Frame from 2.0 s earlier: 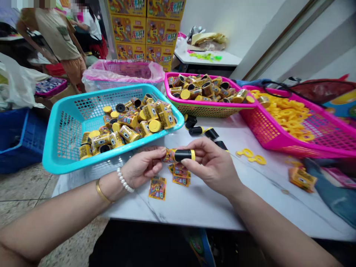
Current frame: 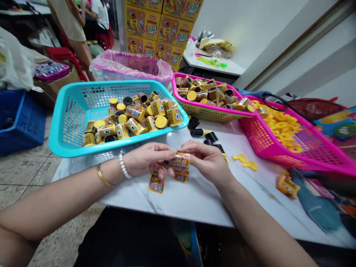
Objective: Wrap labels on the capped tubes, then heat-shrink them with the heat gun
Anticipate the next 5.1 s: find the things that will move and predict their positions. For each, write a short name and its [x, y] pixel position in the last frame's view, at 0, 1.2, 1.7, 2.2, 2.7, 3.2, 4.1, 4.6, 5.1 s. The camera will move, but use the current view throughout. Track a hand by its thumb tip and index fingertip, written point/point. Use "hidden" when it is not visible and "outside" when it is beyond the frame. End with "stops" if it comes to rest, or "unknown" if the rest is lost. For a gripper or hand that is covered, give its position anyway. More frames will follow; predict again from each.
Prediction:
black tube with yellow cap: [180, 159] [180, 156] [158, 94] [142, 104] stops
yellow printed label sleeve: [179, 159] [180, 156] [158, 94] [142, 104] stops
yellow printed label sleeve: [157, 182] [157, 182] [156, 184] [173, 165] [176, 157] [179, 157] [183, 156] stops
left hand: [181, 157]/[178, 159] [176, 153]/[184, 149] [159, 182]/[159, 176] [176, 169]/[175, 159] [170, 160]/[170, 156] [174, 149]/[169, 156] [179, 152]/[173, 156] [178, 153]/[172, 157] [181, 155]/[175, 156]
right hand: [184, 157]/[180, 153] [181, 160]/[176, 152] [158, 101]/[162, 86] [175, 162]/[175, 168] [183, 155]/[177, 154] [183, 153]/[184, 167] [187, 152]/[188, 169] [186, 156]/[190, 173] [186, 157]/[188, 174]

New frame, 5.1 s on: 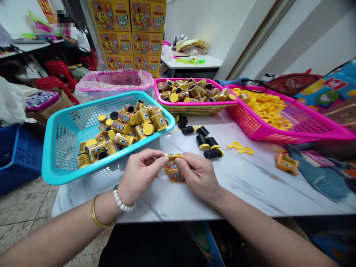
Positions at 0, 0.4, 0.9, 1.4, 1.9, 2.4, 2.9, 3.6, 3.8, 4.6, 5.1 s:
yellow printed label sleeve: [174, 158] [174, 158] [175, 156] [174, 158] [173, 159] [172, 164] [171, 165] [175, 167] [172, 168] [169, 169] [168, 168]
black tube with yellow cap: [213, 154] [213, 154] [213, 154] [213, 154] [213, 154] [213, 153] [216, 160] [217, 170] [216, 174] [218, 185] [211, 182]
left hand: [171, 158]/[167, 159] [168, 156]/[165, 156] [170, 157]/[165, 158] [169, 157]/[165, 158] [172, 165]/[170, 166] [171, 165]/[165, 170] [175, 169]/[168, 170] [177, 173]/[170, 177] [176, 172]/[170, 176] [174, 169]/[170, 174] [169, 167]/[167, 171]
right hand: [177, 158]/[184, 174] [178, 157]/[186, 173] [179, 158]/[187, 174] [179, 158]/[187, 174] [174, 164]/[178, 176] [214, 159]/[217, 151] [209, 165]/[216, 151] [209, 175]/[217, 160] [205, 180]/[213, 163] [214, 191]/[215, 174] [198, 157]/[204, 171]

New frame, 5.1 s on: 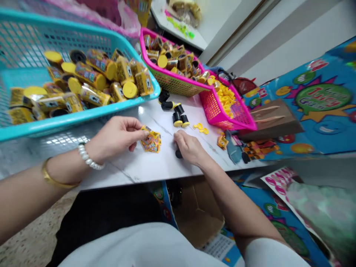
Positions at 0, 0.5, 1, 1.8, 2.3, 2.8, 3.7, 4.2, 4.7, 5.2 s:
yellow printed label sleeve: [150, 136] [149, 133] [146, 128] [146, 127] [145, 127] [146, 127] [149, 135] stops
black tube with yellow cap: [179, 152] [182, 153] [171, 134] [171, 135] [179, 136] [178, 139] [175, 138] [175, 138] [175, 139] [171, 132]
left hand: [149, 137]/[146, 140] [150, 132]/[146, 135] [147, 127]/[143, 129] [147, 126]/[141, 130] [145, 126]/[141, 130] [146, 126]/[142, 130] [146, 130]/[146, 134] [145, 130]/[145, 134] [144, 130]/[144, 133] [143, 129]/[142, 131]
right hand: [174, 131]/[175, 144] [180, 153]/[179, 148] [168, 136]/[167, 128] [175, 130]/[172, 127] [183, 123]/[183, 121] [186, 126]/[186, 126] [176, 132]/[173, 133] [181, 127]/[172, 132] [174, 133]/[170, 135] [199, 133]/[192, 127]

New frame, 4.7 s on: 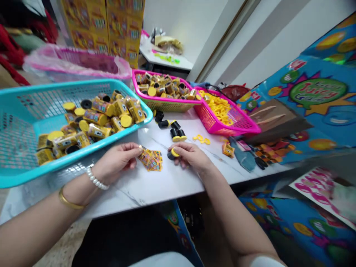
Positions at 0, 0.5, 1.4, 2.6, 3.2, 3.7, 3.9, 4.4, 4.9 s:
yellow printed label sleeve: [146, 155] [148, 154] [149, 154] [143, 144] [141, 142] [142, 143] [147, 137] [145, 146] [144, 149]
black tube with yellow cap: [174, 154] [169, 147] [169, 147] [166, 131] [153, 139] [151, 140] [158, 136] [155, 144] [146, 149]
left hand: [143, 149]/[143, 152] [142, 148]/[141, 151] [151, 152]/[141, 149] [137, 143]/[141, 145] [136, 141]/[139, 142] [136, 140]/[138, 142] [137, 137]/[139, 138] [151, 152]/[146, 144] [149, 149]/[146, 147]
right hand: [171, 148]/[169, 150] [195, 145]/[189, 140] unknown

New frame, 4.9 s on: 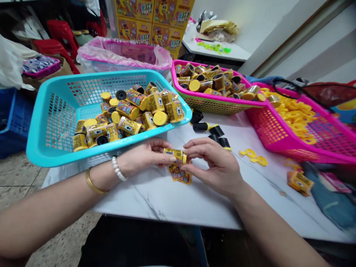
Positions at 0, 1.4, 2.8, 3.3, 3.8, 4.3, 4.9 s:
yellow printed label sleeve: [173, 156] [175, 162] [146, 121] stops
black tube with yellow cap: [176, 156] [175, 163] [146, 122] stops
yellow printed label sleeve: hidden hidden [181, 166] [180, 164] [181, 158] [184, 153] [186, 146]
left hand: [181, 160]/[176, 154] [184, 148]/[174, 165] [174, 164]/[173, 164] [172, 162]/[170, 160] [174, 155]/[174, 153] [177, 154]/[173, 158] [179, 150]/[174, 155]
right hand: [184, 163]/[185, 156] [182, 169]/[181, 163] [189, 103]/[183, 94] [186, 150]/[183, 155] [179, 153]/[180, 160] [185, 149]/[182, 145] [187, 145]/[185, 146]

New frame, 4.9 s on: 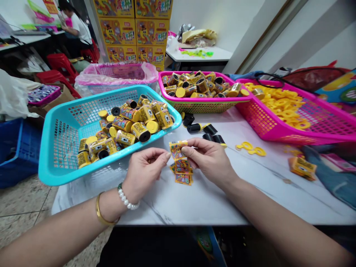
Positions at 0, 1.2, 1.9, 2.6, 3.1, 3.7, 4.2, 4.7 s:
yellow printed label sleeve: [179, 149] [171, 156] [175, 160] [169, 151] [167, 151] [169, 149] [176, 148] [164, 157]
black tube with yellow cap: [210, 130] [210, 130] [232, 116] [183, 149] [182, 150] [184, 145] [188, 146] [170, 157]
left hand: [172, 153]/[170, 159] [175, 154]/[169, 161] [170, 160]/[170, 160] [166, 151]/[166, 152] [165, 149]/[165, 151] [166, 151]/[168, 151] [171, 148]/[168, 149] [180, 161]/[174, 157]
right hand: [180, 147]/[179, 149] [178, 156]/[178, 158] [227, 115]/[225, 104] [187, 152]/[185, 141] [182, 151]/[186, 147] [185, 146]/[188, 144] [184, 153]/[194, 143] [175, 165]/[176, 155]

